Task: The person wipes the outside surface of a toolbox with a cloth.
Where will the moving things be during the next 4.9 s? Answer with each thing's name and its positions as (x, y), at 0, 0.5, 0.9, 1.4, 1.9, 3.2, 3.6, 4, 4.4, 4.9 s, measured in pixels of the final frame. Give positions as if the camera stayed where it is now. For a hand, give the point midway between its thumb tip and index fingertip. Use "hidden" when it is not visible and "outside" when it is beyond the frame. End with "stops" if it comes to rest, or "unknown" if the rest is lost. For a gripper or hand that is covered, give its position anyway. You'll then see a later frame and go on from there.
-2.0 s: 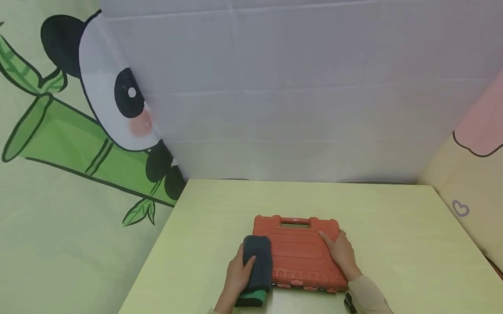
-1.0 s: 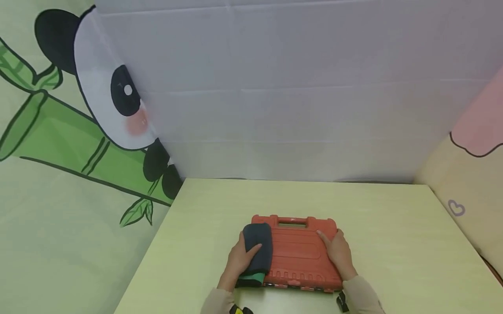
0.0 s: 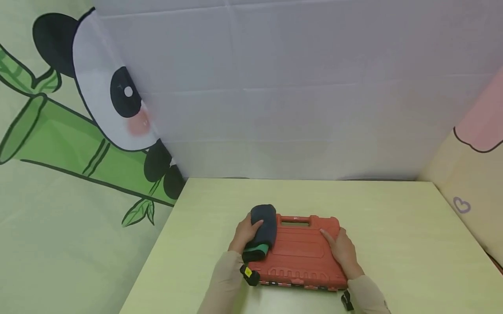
dark gray and green cloth: (261, 232) (259, 248) (255, 278) (259, 246) (261, 229) (261, 246) (261, 230) (255, 258) (250, 281) (255, 247)
left hand: (250, 215) (246, 232) (242, 260) (245, 225) (249, 212) (248, 223) (249, 213) (243, 238) (238, 257) (245, 226)

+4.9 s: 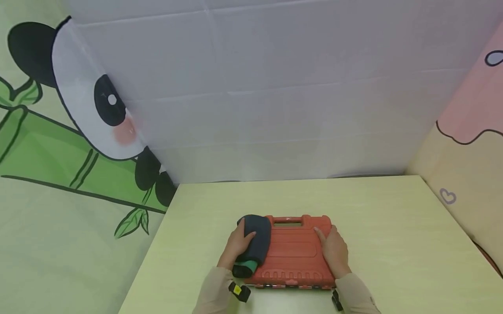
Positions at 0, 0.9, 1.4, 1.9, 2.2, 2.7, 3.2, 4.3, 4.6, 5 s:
dark gray and green cloth: (253, 244) (256, 247) (259, 263) (258, 244) (258, 232) (257, 253) (258, 255) (260, 251) (261, 256) (261, 250)
left hand: (242, 225) (245, 231) (246, 245) (246, 224) (245, 215) (243, 234) (243, 234) (245, 232) (244, 237) (254, 232)
right hand: (316, 229) (318, 221) (319, 217) stops

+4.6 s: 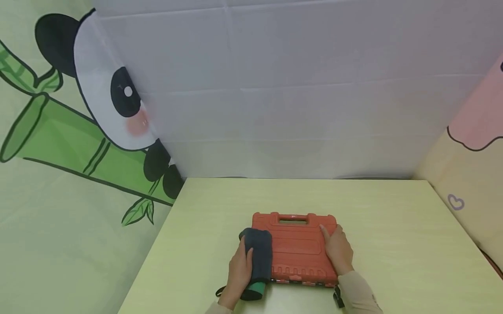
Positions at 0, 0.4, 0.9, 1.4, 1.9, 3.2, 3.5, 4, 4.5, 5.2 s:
dark gray and green cloth: (256, 263) (257, 257) (289, 265) (296, 268) (298, 267) (301, 271) (339, 260) (378, 261) stops
left hand: (242, 241) (252, 238) (296, 253) (309, 264) (297, 259) (261, 251) (253, 249) (254, 252) (274, 221) (289, 224)
right hand: (322, 227) (322, 227) (321, 229) (320, 230) (315, 223) (282, 267) (323, 249) (349, 251) (342, 252) (349, 264)

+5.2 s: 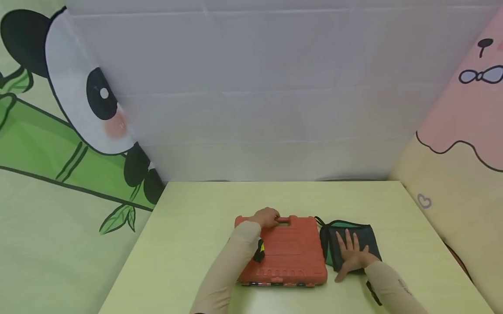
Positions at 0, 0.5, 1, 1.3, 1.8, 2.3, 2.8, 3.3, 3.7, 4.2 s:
red and black toolbox: (281, 250) (276, 249) (272, 203) (273, 204) (273, 218) (273, 234) (273, 244) stops
left hand: (273, 221) (265, 218) (269, 188) (270, 191) (272, 220) (271, 253) (269, 274) (269, 279) (273, 273) (238, 214)

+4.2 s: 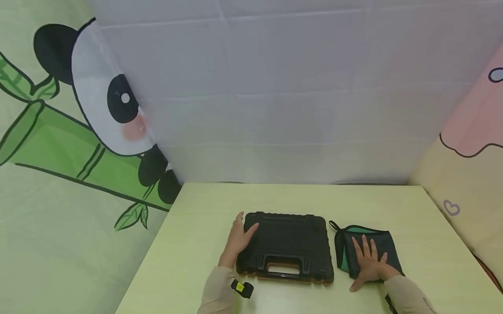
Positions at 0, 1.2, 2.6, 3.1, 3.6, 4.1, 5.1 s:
dark gray and green cloth: (368, 252) (362, 257) (304, 256) (299, 255) (273, 253) (268, 253) (299, 263)
left hand: (246, 218) (237, 232) (239, 230) unknown
right hand: (344, 260) (341, 258) (290, 243) (279, 239) (252, 239) (251, 240) (279, 246)

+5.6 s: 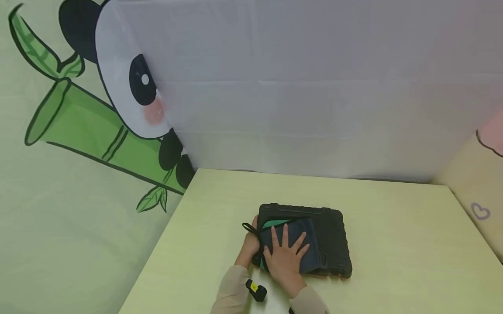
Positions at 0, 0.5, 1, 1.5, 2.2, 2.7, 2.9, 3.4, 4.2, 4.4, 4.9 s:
dark gray and green cloth: (289, 247) (325, 243) (322, 239) (330, 231) (340, 219) (332, 211) (312, 210) (304, 221) (322, 218) (317, 215) (293, 212)
left hand: (255, 219) (255, 219) (257, 219) (255, 220) (263, 212) (267, 208) (267, 209) (259, 215) (249, 215) unknown
right hand: (261, 236) (302, 227) (297, 223) unknown

